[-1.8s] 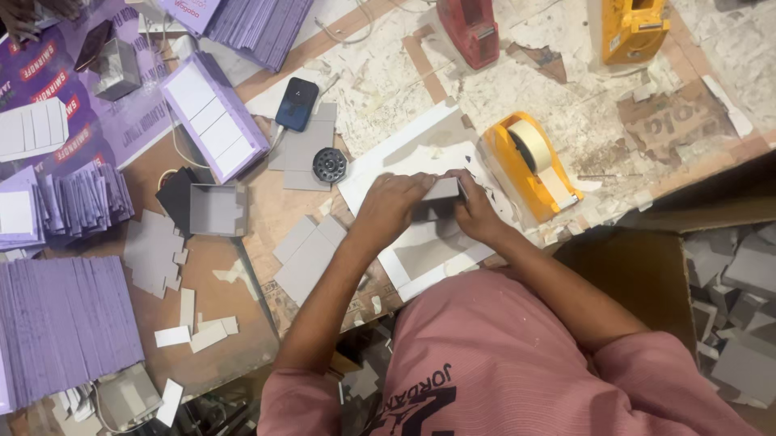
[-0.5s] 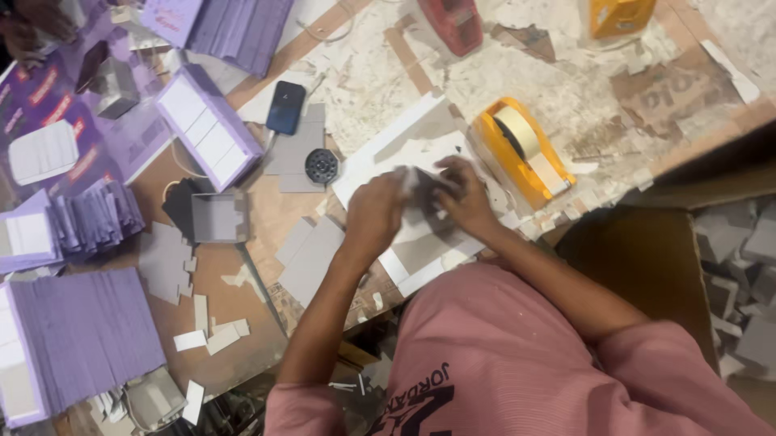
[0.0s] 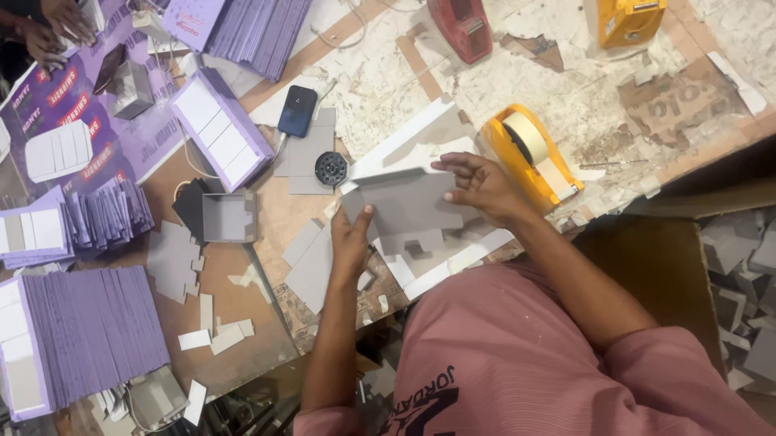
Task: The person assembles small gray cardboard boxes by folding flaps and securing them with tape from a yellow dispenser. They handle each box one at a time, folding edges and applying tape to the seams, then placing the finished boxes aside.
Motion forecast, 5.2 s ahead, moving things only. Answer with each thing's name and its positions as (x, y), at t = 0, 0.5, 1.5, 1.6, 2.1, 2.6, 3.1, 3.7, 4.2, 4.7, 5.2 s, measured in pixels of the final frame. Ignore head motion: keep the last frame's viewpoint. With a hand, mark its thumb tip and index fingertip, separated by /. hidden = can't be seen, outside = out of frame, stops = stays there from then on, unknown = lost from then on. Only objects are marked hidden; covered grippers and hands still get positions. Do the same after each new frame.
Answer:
gray cardboard box: (406, 206) (422, 195) (437, 194) (437, 194) (438, 195) (444, 195) stops
strip of cream tape: hidden hidden hidden hidden hidden hidden hidden hidden hidden (585, 183) (560, 176)
left hand: (372, 208)/(371, 199) (419, 212)/(403, 177) (442, 207)/(442, 175) stops
right hand: (443, 200)/(435, 164) (458, 195)/(443, 171) (439, 204)/(438, 175) (436, 203)/(437, 175) (439, 205)/(440, 170) (549, 169)/(554, 177) (564, 198)/(563, 199) (551, 179)/(580, 139) (551, 175)/(585, 145) (563, 188)/(594, 169) (593, 194)/(618, 182)

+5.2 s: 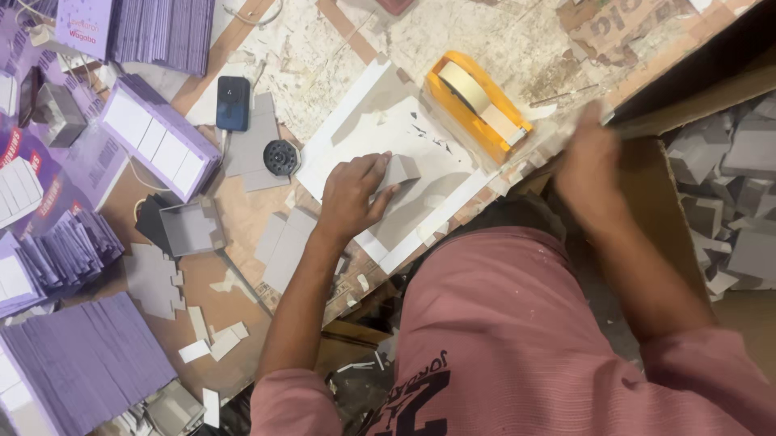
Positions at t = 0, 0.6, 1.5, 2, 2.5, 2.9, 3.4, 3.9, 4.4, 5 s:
gray cardboard box: (398, 172) (396, 173) (387, 175) (384, 177) (387, 179) (384, 181) (407, 189) (402, 182) (407, 176) (407, 175)
strip of cream tape: (515, 131) (477, 130) (404, 138) (396, 143) (417, 149) (422, 194) (422, 166) (413, 156) (428, 150) (427, 169)
left hand: (395, 188)/(387, 156) (395, 188)/(387, 156) (397, 188)/(387, 159) (399, 185)/(374, 139) (389, 174)/(368, 136) (389, 157)/(361, 167) (410, 211)/(415, 179) (411, 206)/(412, 176) (420, 198)/(417, 166) (419, 197)/(418, 164)
right hand: (559, 139)/(583, 122) (447, 161)/(465, 102) (403, 164)/(400, 110) (391, 165)/(397, 126) (406, 166)/(421, 123) (416, 219)/(415, 172) (421, 188)/(417, 156) (417, 183)/(407, 149) (427, 167)/(424, 140) (430, 175)/(428, 136)

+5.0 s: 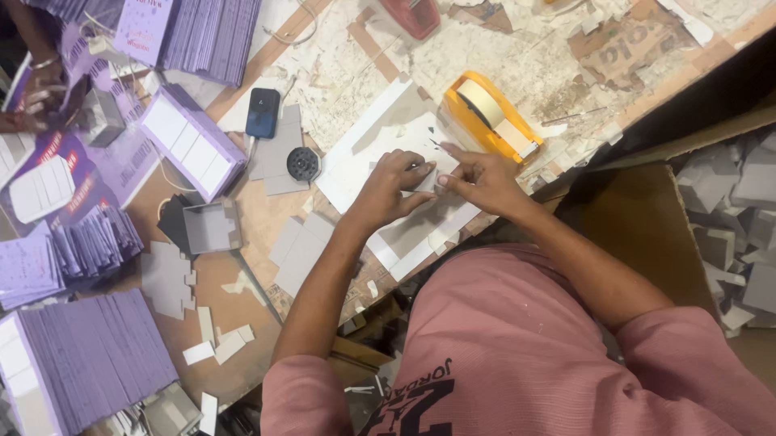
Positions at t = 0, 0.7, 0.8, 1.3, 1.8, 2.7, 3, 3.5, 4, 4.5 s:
strip of cream tape: hidden hidden hidden hidden hidden hidden hidden hidden (562, 153) (541, 146)
left hand: (433, 202)/(434, 170) (436, 207)/(434, 143) (438, 209)/(434, 145) (447, 214)/(448, 190) (437, 209)/(432, 179) (431, 199)/(428, 170) stops
right hand: (444, 182)/(444, 146) (431, 185)/(430, 183) (440, 187)/(437, 187) (461, 176)/(462, 172) (451, 200)/(436, 172) (531, 139)/(528, 151) (576, 168)/(563, 160) (520, 145)/(539, 94) (556, 168)/(579, 139) (524, 167)/(565, 100)

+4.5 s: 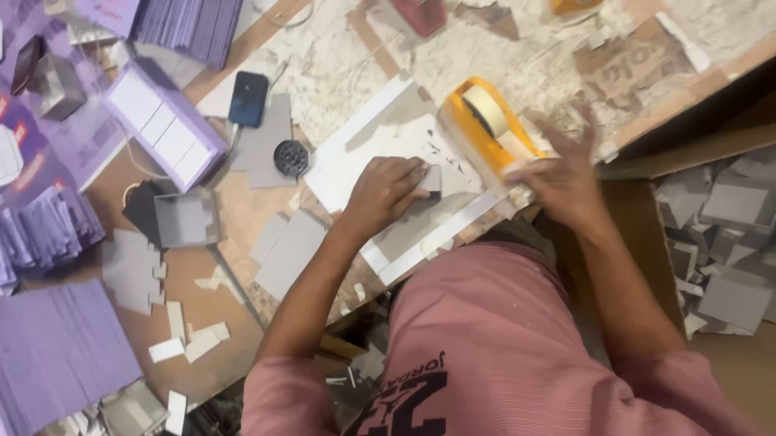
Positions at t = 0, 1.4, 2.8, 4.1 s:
gray cardboard box: (423, 183) (408, 196) (425, 200) (428, 202)
strip of cream tape: (533, 155) (439, 178) (465, 185) hidden
left hand: (426, 199)/(425, 172) (405, 197)/(378, 157) (426, 213)/(434, 186) (427, 216)/(435, 183)
right hand: (516, 174)/(559, 111) (434, 196)/(446, 155) (462, 187)/(455, 183) (443, 211)/(446, 211)

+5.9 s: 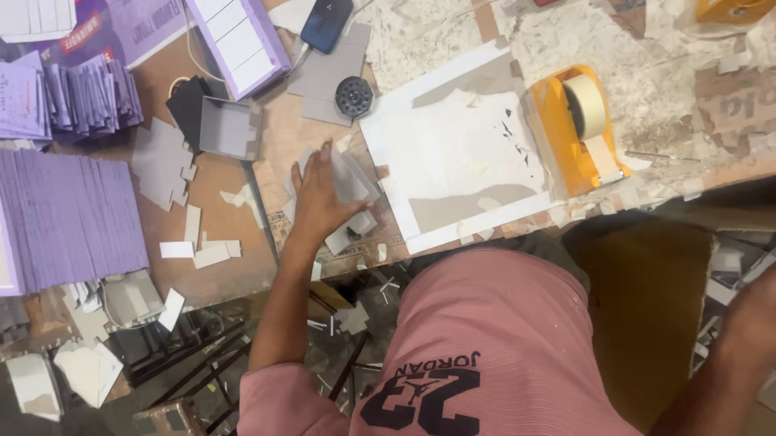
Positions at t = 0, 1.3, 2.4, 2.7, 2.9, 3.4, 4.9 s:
gray cardboard box: (343, 194) (467, 163) (487, 158) (503, 159) (505, 161) stops
left hand: (375, 210)/(328, 142) (443, 167)/(451, 130) (476, 176)/(490, 149) stops
right hand: (750, 265)/(760, 259) (493, 158)/(490, 131) (485, 174)/(477, 132) (554, 171)/(572, 138) (603, 156)/(605, 163) (624, 196)/(622, 196) (616, 186)/(676, 145)

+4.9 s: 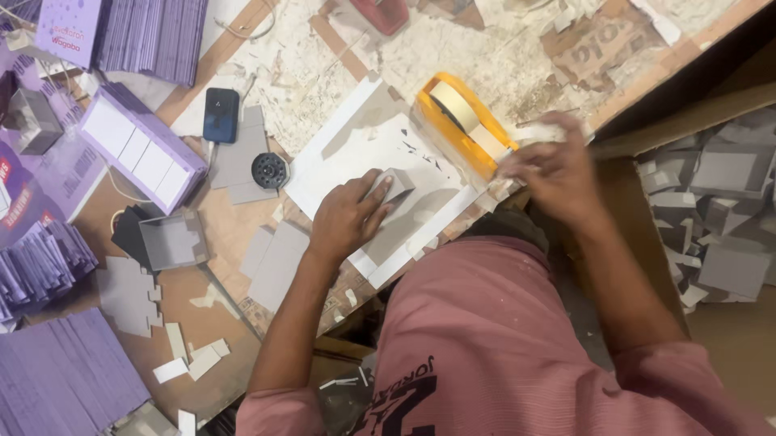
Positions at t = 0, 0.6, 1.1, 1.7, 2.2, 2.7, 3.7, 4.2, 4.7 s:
gray cardboard box: (390, 188) (385, 191) (384, 190) (382, 187) (390, 188) (405, 197) stops
strip of cream tape: (533, 137) (396, 146) (382, 153) (414, 155) (424, 199) (417, 171) (432, 196) (422, 190) hidden
left hand: (388, 207)/(388, 179) (389, 207)/(385, 176) (390, 209)/(370, 159) (383, 195)/(375, 159) (401, 183)/(370, 153) (409, 220)/(411, 183) (417, 214)/(416, 181) (413, 216)/(417, 182) (415, 216)/(411, 153)
right hand: (508, 169)/(536, 119) (399, 176)/(390, 124) (384, 186)/(369, 136) (404, 171)/(410, 129) (426, 224)/(421, 180) (417, 198)/(410, 159) (432, 204)/(428, 183) (425, 193)/(424, 150) (410, 194)/(410, 172)

